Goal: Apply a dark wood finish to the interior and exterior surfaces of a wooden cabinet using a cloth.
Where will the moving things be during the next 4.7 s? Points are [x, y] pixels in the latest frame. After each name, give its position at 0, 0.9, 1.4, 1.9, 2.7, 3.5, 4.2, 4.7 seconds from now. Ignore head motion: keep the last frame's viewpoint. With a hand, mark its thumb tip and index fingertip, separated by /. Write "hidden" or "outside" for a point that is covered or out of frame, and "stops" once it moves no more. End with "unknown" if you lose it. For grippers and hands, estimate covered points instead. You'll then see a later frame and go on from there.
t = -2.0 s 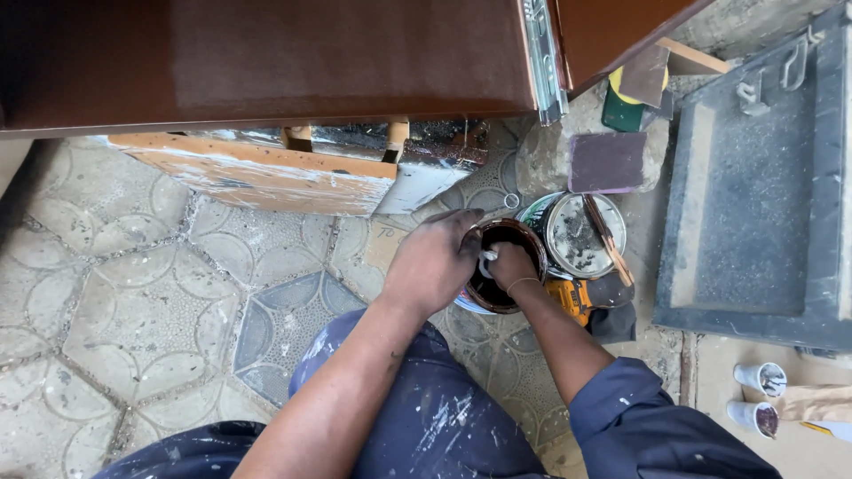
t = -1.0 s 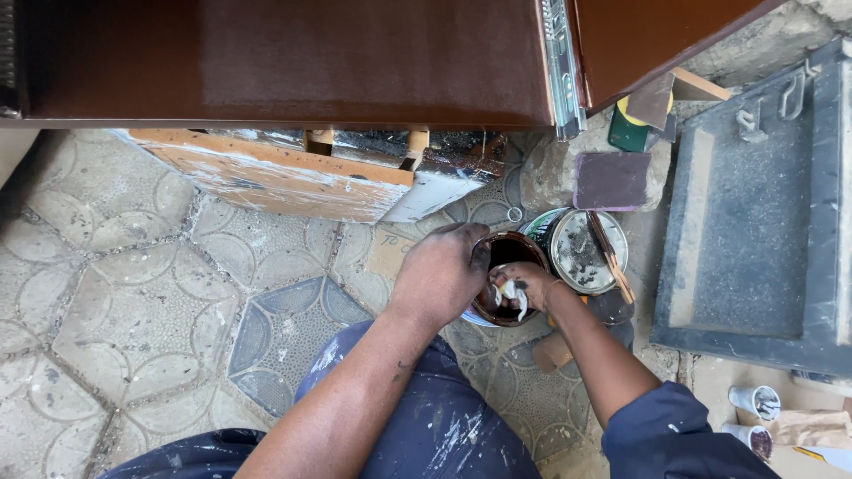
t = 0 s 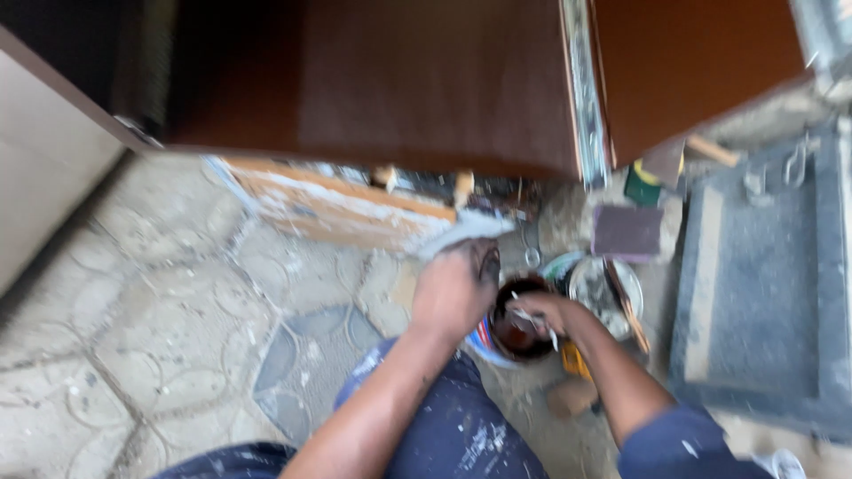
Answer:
stained white cloth pad: [524, 323] outside [386, 13] outside [354, 1] [297, 153] [325, 249] outside
left hand: [485, 266]/[495, 252] [211, 173]/[233, 136] [197, 132]/[207, 53] [210, 112]/[215, 51] [173, 97]/[189, 55] [72, 67]/[156, 60] outside/[117, 43] [240, 128]/[261, 90]
right hand: [516, 306]/[510, 309] outside [402, 14]/[385, 7] outside [377, 6]/[345, 9] [274, 143]/[300, 148] [299, 253]/[323, 257] outside

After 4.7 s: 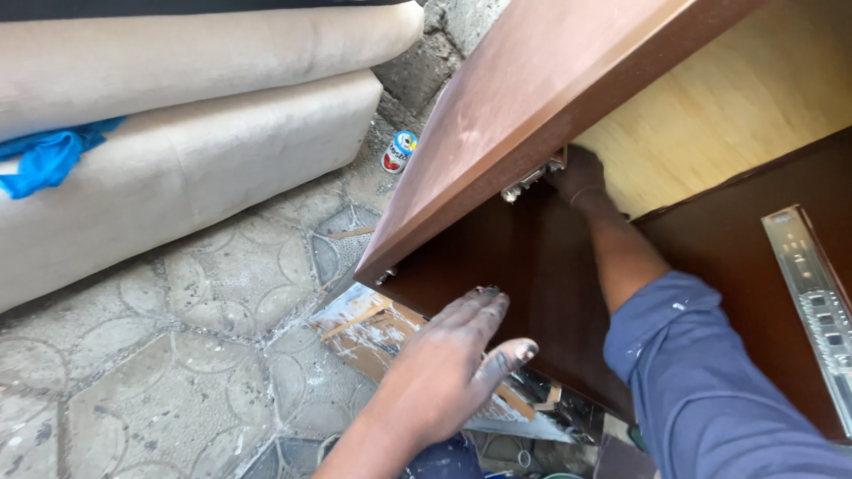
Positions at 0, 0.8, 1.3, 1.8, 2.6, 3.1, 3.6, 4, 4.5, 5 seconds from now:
stained white cloth pad: [554, 166] [583, 375] [466, 344] outside outside outside outside outside outside outside
left hand: [528, 347]/[502, 301] [277, 336]/[330, 348] [338, 332]/[356, 355] [458, 395]/[444, 426] outside outside outside outside stops
right hand: [546, 170]/[555, 167] [581, 370]/[585, 364] [480, 348]/[472, 328] outside/[623, 468] outside outside outside outside outside outside

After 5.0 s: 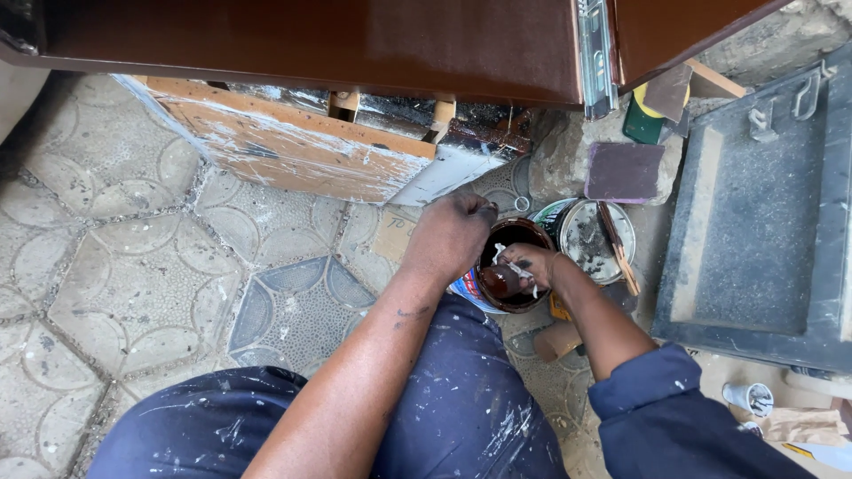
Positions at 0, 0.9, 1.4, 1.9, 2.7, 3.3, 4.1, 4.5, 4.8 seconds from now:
stained white cloth pad: [506, 277] [506, 277] [617, 199] outside [565, 78] [577, 72] outside outside outside
left hand: [490, 214]/[494, 220] [475, 196]/[485, 200] [453, 125]/[478, 169] outside/[339, 10] outside [348, 15]/[391, 15] outside outside outside
right hand: [501, 268]/[508, 269] [496, 269]/[506, 271] [629, 192]/[594, 155] outside [561, 84]/[581, 75] [576, 71]/[593, 62] outside outside outside

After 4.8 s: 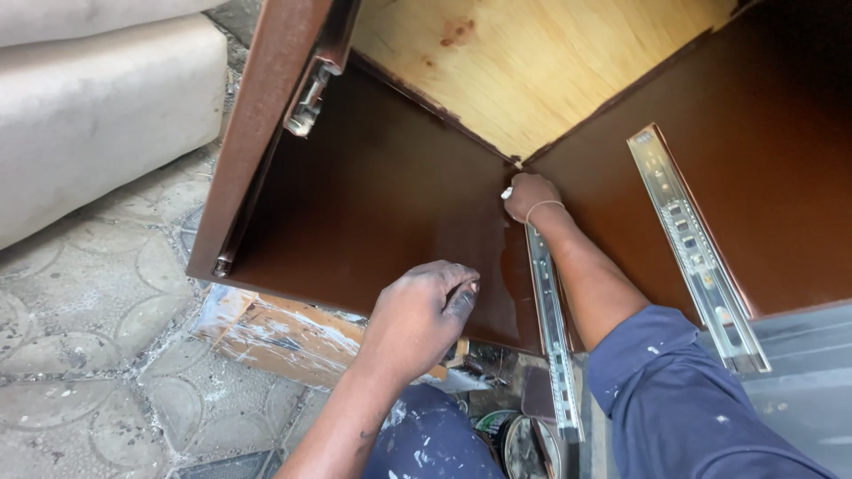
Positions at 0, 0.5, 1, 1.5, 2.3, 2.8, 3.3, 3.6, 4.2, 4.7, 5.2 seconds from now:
stained white cloth pad: [507, 194] [533, 346] [517, 300] [500, 158] [488, 192] [485, 266] outside outside [435, 473] outside outside
left hand: [465, 286]/[478, 287] [469, 272]/[482, 266] [450, 280]/[457, 263] [457, 285]/[459, 263] [462, 255]/[466, 235] [429, 278]/[441, 261] [475, 406]/[490, 400] [503, 472]/outside [469, 456]/[457, 460] [468, 463]/[458, 466] [473, 461]/[466, 458]
right hand: [511, 199]/[515, 198] [555, 366]/[541, 346] [512, 310]/[509, 299] [495, 160]/[498, 162] [494, 194]/[492, 191] [470, 268]/[482, 261] outside [454, 478]/[455, 469] [443, 471]/[439, 472] [444, 477]/outside [441, 475]/outside

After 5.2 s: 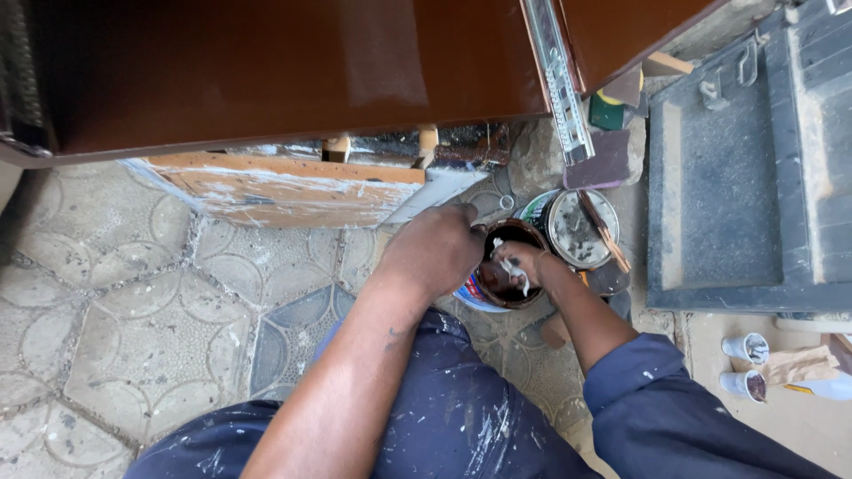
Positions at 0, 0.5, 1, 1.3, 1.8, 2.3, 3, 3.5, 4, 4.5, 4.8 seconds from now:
stained white cloth pad: [505, 273] [501, 7] outside outside [472, 95] outside outside [404, 115] outside outside [353, 60]
left hand: [474, 238]/[474, 238] [228, 28]/[271, 10] outside outside outside outside outside outside outside outside [47, 11]/outside
right hand: [496, 258]/[499, 266] [504, 9]/outside outside outside [515, 118]/[468, 92] outside outside [415, 130]/[394, 113] outside outside [347, 65]/[336, 50]

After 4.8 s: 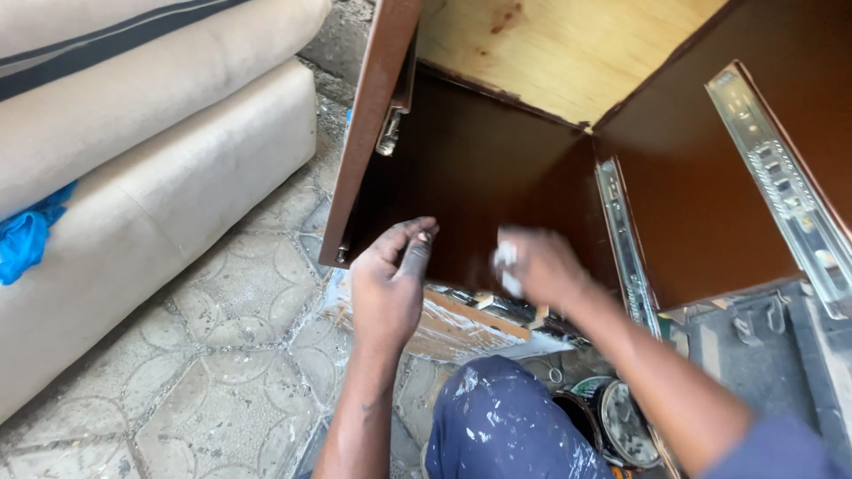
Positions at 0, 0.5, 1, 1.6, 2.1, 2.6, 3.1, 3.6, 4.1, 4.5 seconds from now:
stained white cloth pad: [506, 265] [600, 385] [571, 436] [614, 380] [678, 375] [843, 372] [846, 315] [757, 297] [691, 325] outside
metal drawer slide: [627, 249] [627, 249] [627, 249] [626, 241] [655, 236] stops
metal drawer slide: [781, 182] [781, 182] [781, 182] [781, 182] [781, 182] outside [812, 164] stops
left hand: [420, 235]/[434, 219] [545, 345]/[552, 350] [571, 401]/[582, 401] [590, 403]/[603, 388] [691, 365]/[706, 362] [722, 340]/[738, 334] [667, 325]/[673, 311] [666, 335]/[677, 322] [687, 358]/[692, 340] outside
right hand: [503, 267]/[495, 255] [600, 372]/[594, 376] [591, 440]/[576, 406] [622, 372]/[612, 337] [676, 351]/[675, 339] outside [846, 308]/outside [758, 295]/[763, 295] [693, 331]/[696, 327] outside

